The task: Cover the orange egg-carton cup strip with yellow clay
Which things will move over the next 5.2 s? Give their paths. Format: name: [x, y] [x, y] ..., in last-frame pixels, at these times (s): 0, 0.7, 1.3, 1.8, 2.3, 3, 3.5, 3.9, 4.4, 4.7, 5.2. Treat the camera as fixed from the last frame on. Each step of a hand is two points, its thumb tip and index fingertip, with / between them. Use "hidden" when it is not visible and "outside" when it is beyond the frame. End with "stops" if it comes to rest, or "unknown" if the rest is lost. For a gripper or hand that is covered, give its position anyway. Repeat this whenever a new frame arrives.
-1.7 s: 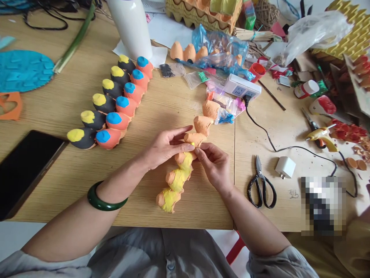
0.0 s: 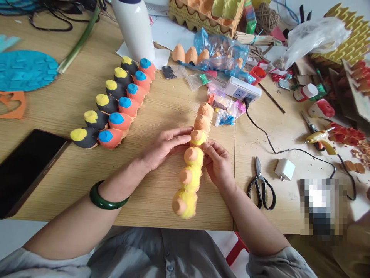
orange egg-carton strip partly covered in yellow clay: [195, 154] [199, 160] [200, 158] [192, 163] [185, 164] [185, 163] [184, 160] [182, 160] [179, 162] [184, 159] [184, 155]
left hand: [194, 135]/[198, 131] [197, 141]/[197, 129] [194, 140]/[201, 122] [195, 149]/[198, 124] [192, 149]/[200, 132] [195, 152]/[199, 135] [197, 148]/[198, 137] [195, 147]/[196, 139] [193, 140]/[192, 142] [195, 139]/[199, 139] [197, 147]/[199, 138]
right hand: [203, 143]/[202, 145] [206, 145]/[201, 144] [206, 144]/[202, 144] [201, 151]/[200, 149] [198, 152]/[197, 151] [195, 153]/[193, 154] [192, 155]/[190, 155] [189, 157]/[187, 157] [185, 161]/[183, 162] [197, 149]/[195, 146] [194, 152]/[191, 148]

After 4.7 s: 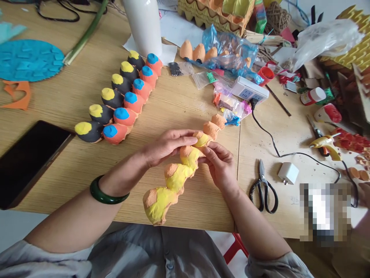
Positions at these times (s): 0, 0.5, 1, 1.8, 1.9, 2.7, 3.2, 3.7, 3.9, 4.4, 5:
orange egg-carton strip partly covered in yellow clay: [188, 158] [189, 154] [187, 156] [190, 159] [192, 157] [193, 163] [207, 167] [216, 162] [209, 156] [210, 157] [208, 159]
left hand: [202, 138]/[205, 138] [203, 146]/[205, 138] [199, 153]/[205, 137] [202, 143]/[202, 132] [202, 142]/[199, 129] [202, 149]/[205, 131] [204, 147]/[209, 133] [202, 131]/[198, 138] [211, 153]/[204, 151] [209, 154]/[211, 156] [204, 137]/[205, 149]
right hand: [203, 148]/[200, 145] [200, 151]/[196, 147] [201, 148]/[196, 152] [213, 140]/[204, 146] [211, 142]/[203, 143] [210, 149]/[203, 144] [214, 140]/[208, 149] [222, 137]/[209, 145] [219, 140]/[211, 142] [217, 144]/[208, 146] [216, 144]/[211, 148]

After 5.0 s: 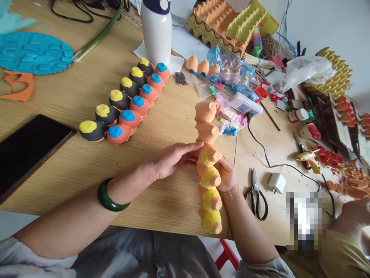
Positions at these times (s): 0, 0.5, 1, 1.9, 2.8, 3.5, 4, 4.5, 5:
orange egg-carton strip partly covered in yellow clay: [209, 165] [210, 164] [205, 166] [195, 162] [193, 158] [195, 159] [198, 157] stops
left hand: [207, 145]/[206, 155] [205, 145]/[204, 152] [209, 153]/[195, 146] [206, 160]/[193, 149] [205, 141]/[203, 151] [209, 157]/[207, 150] [206, 149]/[207, 140] [205, 147]/[206, 139] [204, 145]/[205, 141]

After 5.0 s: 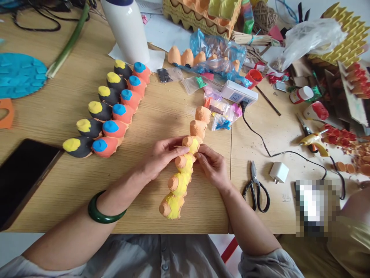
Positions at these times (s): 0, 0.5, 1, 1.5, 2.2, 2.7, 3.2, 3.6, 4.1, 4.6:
orange egg-carton strip partly covered in yellow clay: [187, 158] [188, 158] [191, 161] [190, 163] [183, 159] [177, 167] stops
left hand: [192, 147]/[194, 141] [192, 154]/[193, 134] [186, 158]/[196, 143] [189, 146]/[193, 146] [180, 138]/[174, 141] [181, 136]/[184, 131] [189, 149]/[193, 144] [188, 148]/[192, 145] [188, 148]/[192, 145] [187, 146]/[192, 140]
right hand: [196, 153]/[189, 154] [199, 151]/[195, 156] [202, 151]/[201, 158] [200, 153]/[196, 159] [204, 144]/[195, 148] [222, 128]/[219, 123] [213, 114]/[213, 108] [222, 104]/[220, 104] [228, 111]/[228, 103] [230, 106]/[226, 106]

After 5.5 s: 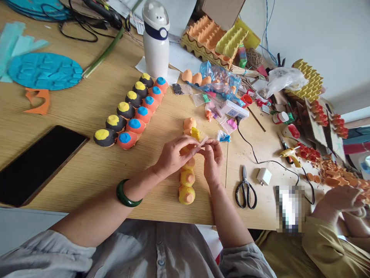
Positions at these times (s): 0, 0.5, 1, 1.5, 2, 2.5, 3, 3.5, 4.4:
small clear bag of yellow clay: [197, 136] [198, 136] [201, 138] [200, 138] [201, 139] [199, 140] [198, 138] [197, 140] [198, 144]
left hand: [199, 147]/[199, 146] [200, 147]/[199, 144] [200, 148]/[201, 143] [201, 149]/[201, 145] [196, 145]/[197, 147] [195, 148]/[196, 151] [194, 147]/[195, 150] [189, 146]/[196, 144] [189, 145]/[196, 143]
right hand: [206, 144]/[205, 143] [202, 146]/[198, 147] [202, 145]/[197, 146] [201, 147]/[199, 149] [201, 147]/[200, 150] [200, 148]/[198, 152] [201, 147]/[200, 146] [199, 149]/[198, 145] [199, 145]/[202, 141]

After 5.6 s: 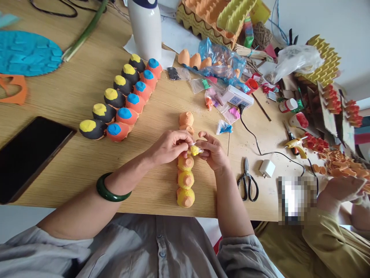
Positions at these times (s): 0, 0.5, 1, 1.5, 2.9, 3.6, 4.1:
small clear bag of yellow clay: [195, 149] [196, 142] [193, 133] [196, 139] [194, 135] [196, 135] [193, 132]
left hand: [188, 147]/[191, 150] [194, 144]/[195, 142] [190, 132]/[190, 131] [199, 134]/[196, 141] [193, 128]/[192, 135] [192, 130]/[193, 133] [188, 126]/[188, 130]
right hand: [197, 145]/[201, 136] [202, 135]/[201, 132] [204, 135]/[203, 127] [190, 144]/[190, 132] [188, 142]/[194, 132] [208, 130]/[204, 133] [199, 138]/[202, 128]

